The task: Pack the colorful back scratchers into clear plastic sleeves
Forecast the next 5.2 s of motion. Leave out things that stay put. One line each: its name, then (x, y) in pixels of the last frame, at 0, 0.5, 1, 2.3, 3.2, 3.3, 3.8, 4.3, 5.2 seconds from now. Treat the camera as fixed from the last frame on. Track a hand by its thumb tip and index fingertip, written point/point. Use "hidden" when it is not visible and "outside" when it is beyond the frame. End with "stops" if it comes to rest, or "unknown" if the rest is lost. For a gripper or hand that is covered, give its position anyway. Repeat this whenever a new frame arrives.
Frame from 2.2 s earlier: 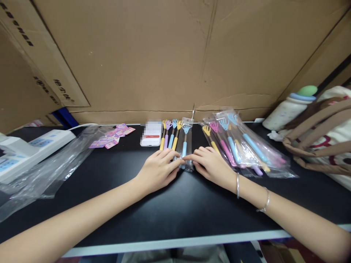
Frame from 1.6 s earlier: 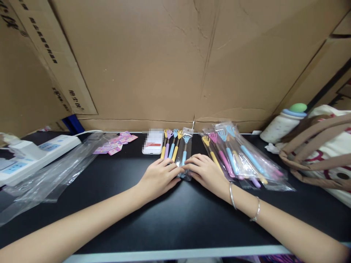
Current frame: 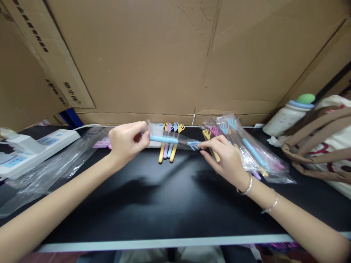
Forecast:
blue back scratcher in clear sleeve: (174, 141) (176, 155) (176, 159) (175, 167) (173, 169) (173, 169) (173, 170) (173, 172) (169, 173)
left hand: (146, 131)/(142, 139) (149, 142)/(141, 154) (151, 156)/(138, 167) (147, 169)/(153, 156) (146, 162)/(150, 155) (146, 162)/(150, 156) (146, 164)/(145, 162) (146, 167)/(149, 163) (139, 165)/(144, 163)
right hand: (203, 151)/(199, 147) (199, 154)/(199, 159) (199, 153)/(201, 158) (195, 159)/(197, 163) (195, 160)/(196, 163) (196, 159)/(197, 163) (195, 161)/(197, 163) (194, 163)/(195, 163) (201, 164)/(198, 161)

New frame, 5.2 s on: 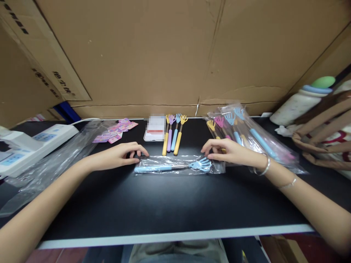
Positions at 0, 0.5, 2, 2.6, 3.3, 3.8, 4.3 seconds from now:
right hand: (207, 157)/(203, 154) (217, 150)/(212, 149) (219, 154)/(217, 154) (219, 158)/(215, 157) (215, 158)/(212, 158) stops

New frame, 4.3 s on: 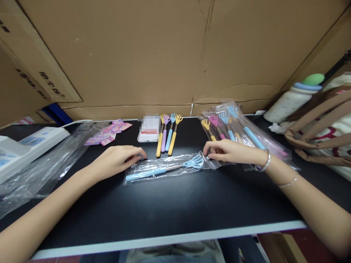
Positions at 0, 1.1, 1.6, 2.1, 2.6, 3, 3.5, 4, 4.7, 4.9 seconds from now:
blue back scratcher in clear sleeve: (167, 169) (167, 168) (167, 168) (167, 170) (167, 170) (168, 169) (171, 166) (172, 164) stops
left hand: (140, 157)/(143, 159) (137, 158)/(135, 159) (139, 163)/(138, 162) (140, 162)/(138, 163) (137, 165)/(140, 162) (138, 163)/(141, 161) (142, 153)/(141, 156) (141, 152)/(141, 155) (142, 149)/(139, 152) (143, 150)/(142, 152)
right hand: (209, 156)/(207, 158) (206, 144)/(205, 146) (195, 168)/(191, 160) (196, 170)/(191, 161) (196, 171)/(190, 160) (197, 172)/(190, 160) (200, 168)/(193, 158) (201, 166)/(194, 156) (201, 164)/(195, 153) (202, 163)/(196, 153)

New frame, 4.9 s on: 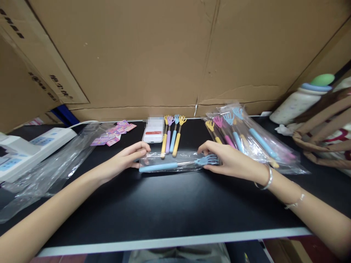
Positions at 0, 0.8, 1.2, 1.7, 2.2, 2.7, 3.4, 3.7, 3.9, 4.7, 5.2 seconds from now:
left hand: (148, 151)/(148, 153) (147, 164)/(141, 155) (148, 166)/(148, 162) (152, 165)/(154, 159) (153, 164)/(156, 160) (151, 160)/(157, 159) (155, 169)/(159, 153) (154, 173)/(159, 154) (154, 173)/(159, 156) (155, 164)/(158, 153) (157, 174)/(163, 157)
right hand: (207, 164)/(201, 155) (207, 161)/(203, 155) (206, 162)/(202, 155) (206, 161)/(202, 154) (206, 158)/(201, 152) (207, 155)/(203, 146) (207, 154)/(203, 144) (206, 154)/(202, 143) (207, 154)/(203, 143) (208, 156)/(202, 148) (207, 156)/(202, 148)

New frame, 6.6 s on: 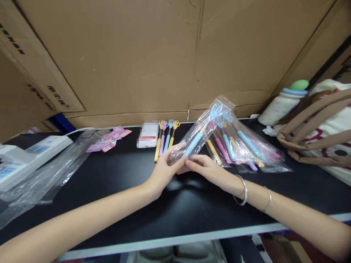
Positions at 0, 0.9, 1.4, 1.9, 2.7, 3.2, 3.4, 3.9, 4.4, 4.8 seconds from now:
blue back scratcher in clear sleeve: (201, 133) (194, 135) (189, 145) (189, 144) (186, 142) (197, 129) (203, 130) (212, 137) (209, 136) (209, 136)
left hand: (189, 156)/(185, 144) (177, 166)/(182, 151) (180, 164)/(188, 159) (186, 166)/(192, 160) (180, 173)/(188, 168) (177, 171)/(186, 173) (177, 172)/(185, 174) (178, 173)/(185, 174) (178, 174)/(186, 175) (169, 170)/(172, 171)
right hand: (184, 163)/(175, 165) (187, 167)/(186, 171) (193, 163)/(195, 166) (194, 156)/(201, 163) (194, 156)/(198, 161) (218, 132)/(225, 137) (227, 130)/(234, 134) (232, 143)/(240, 150) (221, 134)/(225, 134) (192, 165)/(194, 168)

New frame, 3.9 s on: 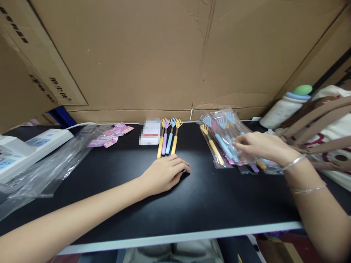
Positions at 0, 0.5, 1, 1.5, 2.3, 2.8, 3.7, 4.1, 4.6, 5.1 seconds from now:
empty clear plastic sleeve: hidden hidden hidden (60, 163) (116, 129) (156, 167) (181, 145) (180, 138) (182, 145) (176, 139)
left hand: (181, 171)/(188, 173) (181, 172)/(188, 174) (173, 168)/(175, 169) (87, 146)/(82, 141) (111, 130)/(116, 126) (174, 171)/(176, 172) (147, 144)/(150, 144) (139, 140)/(144, 139) (145, 142)/(147, 143) (153, 153)/(156, 155)
right hand: (235, 144)/(243, 151) (225, 135)/(228, 134) (195, 164)/(197, 167) (197, 164)/(199, 166) (199, 160)/(195, 160) (191, 176)/(189, 166) (214, 142)/(208, 144) (218, 136)/(213, 138) (216, 137)/(213, 140) (211, 141)/(206, 140)

